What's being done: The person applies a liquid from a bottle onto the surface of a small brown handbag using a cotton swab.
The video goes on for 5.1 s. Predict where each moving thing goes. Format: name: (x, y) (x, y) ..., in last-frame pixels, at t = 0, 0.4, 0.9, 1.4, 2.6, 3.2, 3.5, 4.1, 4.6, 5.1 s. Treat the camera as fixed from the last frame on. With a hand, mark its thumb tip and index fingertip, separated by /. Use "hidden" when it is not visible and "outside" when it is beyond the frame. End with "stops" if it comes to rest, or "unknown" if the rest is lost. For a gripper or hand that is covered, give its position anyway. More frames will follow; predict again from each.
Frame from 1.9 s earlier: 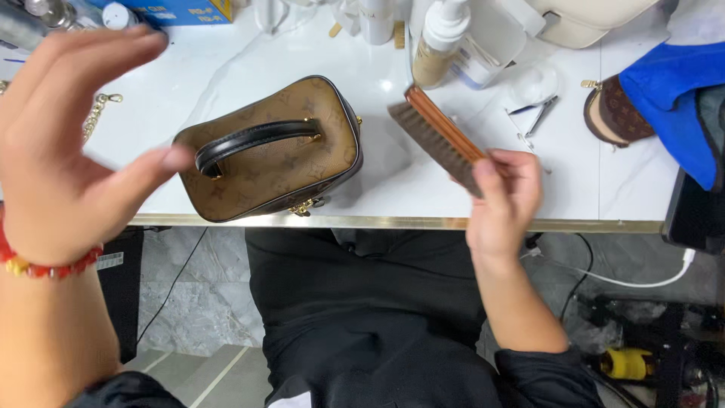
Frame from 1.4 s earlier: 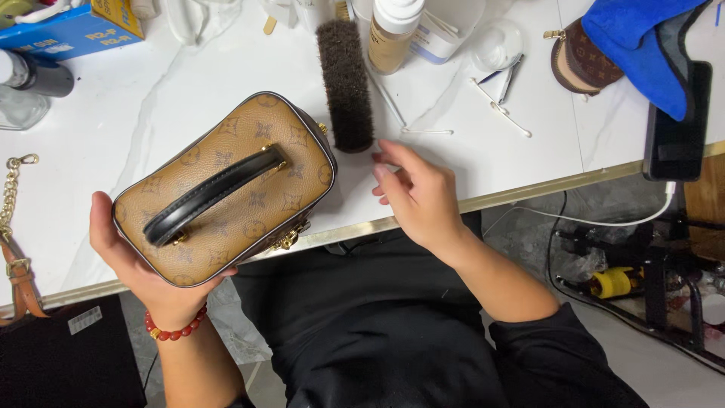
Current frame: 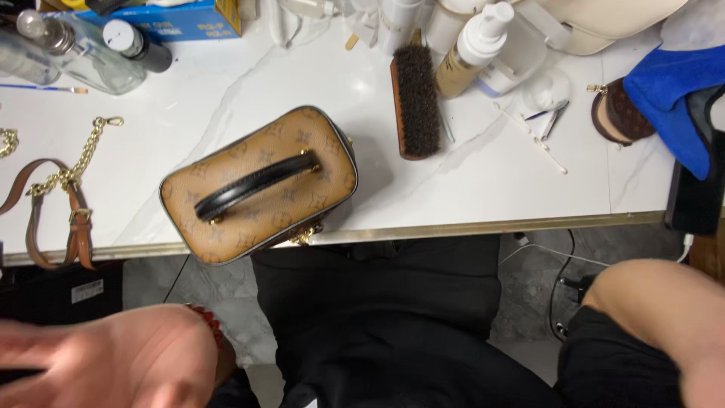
brown monogram handbag: (258, 185) (258, 185) (258, 185) (258, 185) (280, 174) (260, 162) (263, 161) (263, 161) (267, 169) (238, 169)
foam pump bottle with amber liquid: (469, 54) (469, 54) (469, 54) (469, 54) (469, 54) (469, 54) (469, 54) (469, 54) (505, 71) (416, 66)
left hand: (216, 315)/(97, 296) (209, 372)/(84, 368) (210, 381)/(88, 380) (188, 306)/(29, 319) (256, 213)/(207, 155) (184, 187)/(141, 126) (260, 245)/(204, 244) (342, 290)/(315, 301) (369, 217)/(280, 215) (293, 245)/(247, 215)
right hand: (570, 207)/(591, 200) (559, 201)/(575, 189) (564, 179)/(576, 161) (539, 91)/(553, 64) (521, 95)/(546, 69) (580, 95)/(604, 79) (567, 136)/(572, 116) (546, 135)/(542, 118) (507, 62)/(549, 15) (422, 50)/(432, 20)

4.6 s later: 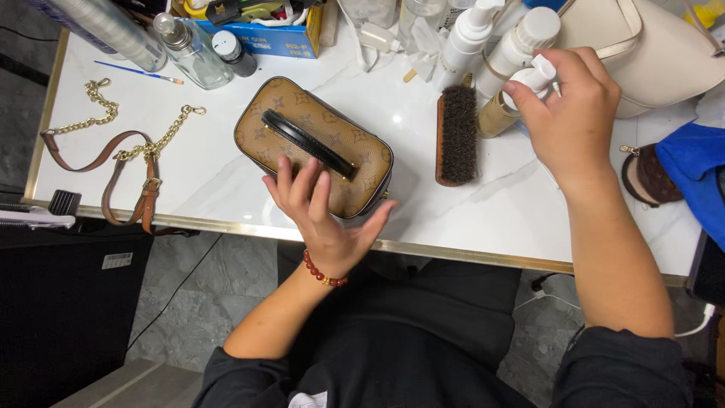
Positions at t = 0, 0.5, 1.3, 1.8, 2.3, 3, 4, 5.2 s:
brown monogram handbag: (314, 147) (287, 149) (301, 156) (297, 143) stops
wooden bristle brush: (457, 136) (457, 136) (457, 136) (457, 136) (457, 136) (457, 136) (457, 136) (481, 101)
foam pump bottle with amber liquid: (512, 100) (440, 84) (373, 50) stops
white plastic bottle: (512, 57) (512, 57) (499, 48) (526, 28) (447, 192) (448, 211) (415, 189) (424, 150)
white screw cap: (539, 26) (539, 26) hidden hidden (462, 178) (469, 198) (503, 83) (503, 83)
left hand: (389, 201)/(323, 177) (323, 215)/(292, 180) (318, 227)/(293, 183) (401, 274)/(391, 263) (459, 216)/(445, 163) (452, 239)/(456, 191) (430, 205)/(419, 163) (419, 222)/(384, 167)
right hand: (512, 87)/(546, 53) (447, 66)/(456, 45) (493, 32)/outside (510, 33)/outside (432, 192)/(455, 155) (469, 242)/(455, 171) (488, 156)/(505, 125) (501, 150)/(513, 120)

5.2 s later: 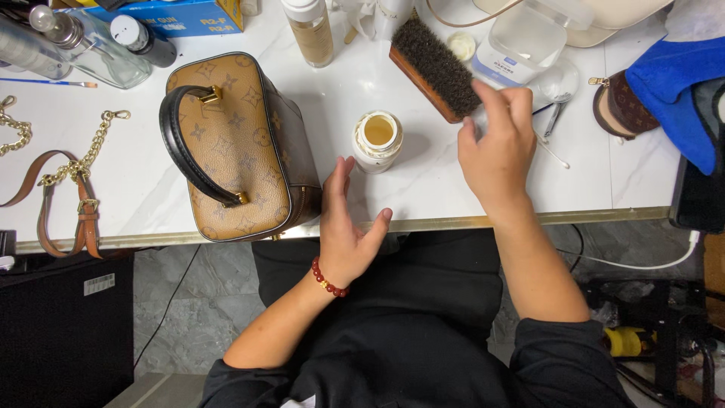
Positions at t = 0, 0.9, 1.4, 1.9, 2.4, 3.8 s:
wooden bristle brush: (435, 71) (431, 67) (565, 178) (580, 186) (536, 148) (518, 154)
white cotton swab: hidden (412, 227) (515, 130) (506, 97) (441, 161) (512, 137)
small dark brown zip pouch: (620, 105) (620, 105) (620, 105) (620, 105) (620, 105) (562, 154)
left hand: (387, 212)/(338, 159) (407, 234)/(403, 244) (507, 136)/(506, 144) (508, 117)/(481, 129) (439, 174)/(445, 188) (553, 217)/(509, 166)
right hand: (468, 120)/(477, 85) (437, 116)/(473, 53) (549, 209)/(617, 192) (562, 222)/(625, 224) (530, 190)/(596, 165) (607, 144)/(614, 142)

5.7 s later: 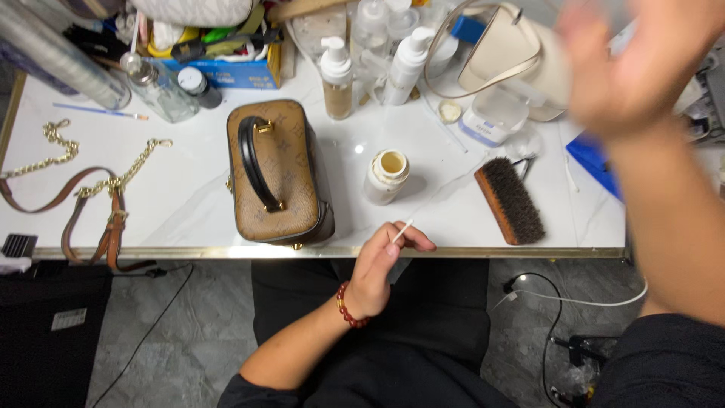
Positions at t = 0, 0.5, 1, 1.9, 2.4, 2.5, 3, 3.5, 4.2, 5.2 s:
white plastic bottle: (386, 177) (386, 177) (386, 177) (386, 177) (396, 191) (397, 206) (393, 208) (390, 198) (392, 202) (419, 213)
white cotton swab: (402, 231) (402, 292) (434, 249) (455, 268) (506, 260) (504, 265) (479, 273) (477, 264) (466, 261) (471, 238)
left hand: (405, 249)/(416, 245) (390, 304)/(394, 319) (416, 278)/(415, 271) (408, 269)/(399, 249) (413, 197)/(391, 159) (417, 206)/(398, 171) (422, 208)/(418, 191) (418, 203)/(416, 187) (417, 220)/(417, 208) (430, 214)/(412, 180)
right hand: (524, 107)/(519, 71) (403, 310)/(379, 297) (438, 246)/(430, 248) (461, 267)/(461, 265) (521, 264)/(519, 262) (521, 267)/(523, 264) (488, 276)/(499, 269) (484, 268)/(495, 262) (462, 260)/(473, 251) (498, 239)/(490, 245)

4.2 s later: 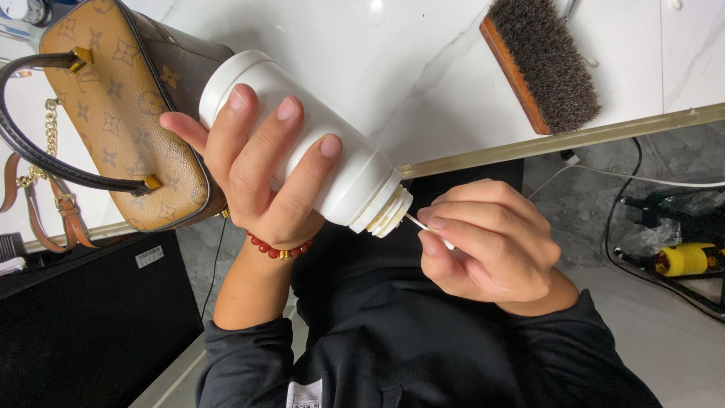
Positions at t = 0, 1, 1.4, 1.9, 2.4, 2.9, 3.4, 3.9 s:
brown monogram handbag: (130, 116) (130, 116) (130, 116) (130, 116) (183, 124) (223, 136) (285, 195) (257, 196)
white plastic bottle: (304, 142) (346, 154) (320, 150) (325, 66) stops
white cotton swab: (424, 227) (426, 191) (413, 135) (415, 165) (341, 184) (353, 156) (375, 202) (374, 226)
left hand: (353, 159)/(342, 147) (375, 143)/(323, 99) (371, 156)/(312, 103) (169, 275)/(119, 252) (276, 261)/(210, 210) (99, 198)/(89, 86) (206, 248)/(171, 139) (154, 217)/(146, 92)
right hand: (418, 224)/(434, 209) (469, 195)/(462, 196) (455, 130)/(441, 150) (441, 169)/(429, 188) (368, 185)/(348, 197) (394, 153)/(379, 161) (402, 190)/(403, 186) (383, 206)/(387, 193)

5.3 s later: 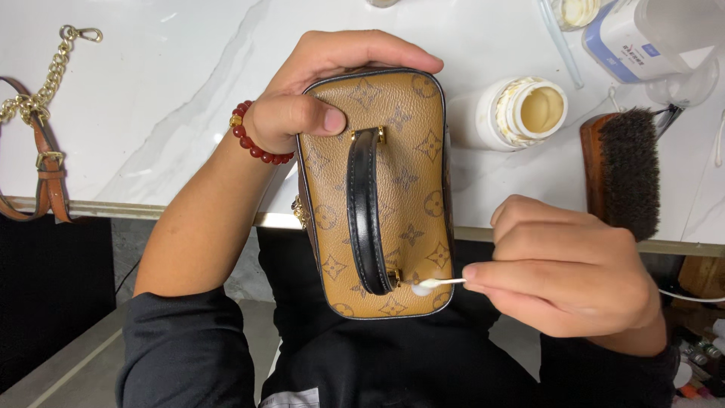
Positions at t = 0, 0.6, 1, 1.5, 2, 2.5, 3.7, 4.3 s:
brown monogram handbag: (376, 193) (382, 184) (393, 174) (395, 168) (398, 166) (391, 173) (395, 158) (399, 156)
white cotton swab: (455, 281) (475, 261) (473, 290) (467, 276) (474, 276) (479, 282) (541, 268) (527, 279)
left hand: (334, 128)/(422, 67) (334, 132)/(417, 67) (332, 133)/(400, 43) (334, 130)/(382, 38) (338, 131)/(380, 43) (321, 142)/(346, 60) (335, 132)/(369, 38) (339, 124)/(376, 29)
right hand: (469, 269)/(474, 254) (477, 271)/(486, 257) (495, 287)/(506, 277) (492, 273)/(505, 265) (490, 275)/(503, 268) (490, 291)/(502, 275) (527, 268)/(543, 254) (513, 266)/(530, 265)

